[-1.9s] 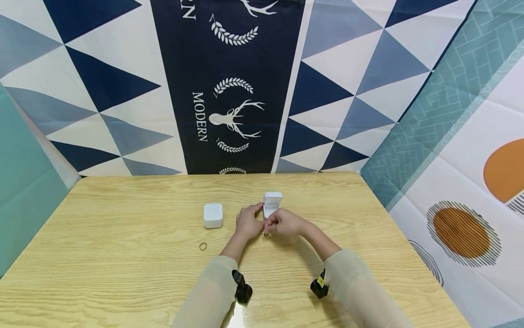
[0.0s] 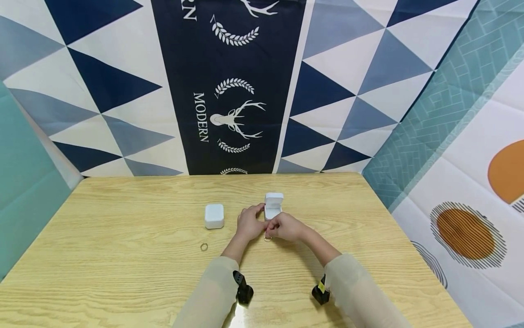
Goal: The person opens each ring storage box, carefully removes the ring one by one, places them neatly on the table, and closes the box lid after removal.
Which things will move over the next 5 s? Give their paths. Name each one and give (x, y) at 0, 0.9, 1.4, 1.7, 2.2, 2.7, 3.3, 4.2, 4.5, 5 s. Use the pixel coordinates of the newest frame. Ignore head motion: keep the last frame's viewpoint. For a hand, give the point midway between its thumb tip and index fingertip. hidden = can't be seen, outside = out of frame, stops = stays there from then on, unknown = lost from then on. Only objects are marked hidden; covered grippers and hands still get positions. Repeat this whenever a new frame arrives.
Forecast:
right hand: (276, 237) (277, 238) (276, 237) (276, 237) (277, 236) (279, 233) (284, 221) (291, 203) (293, 200) (293, 195)

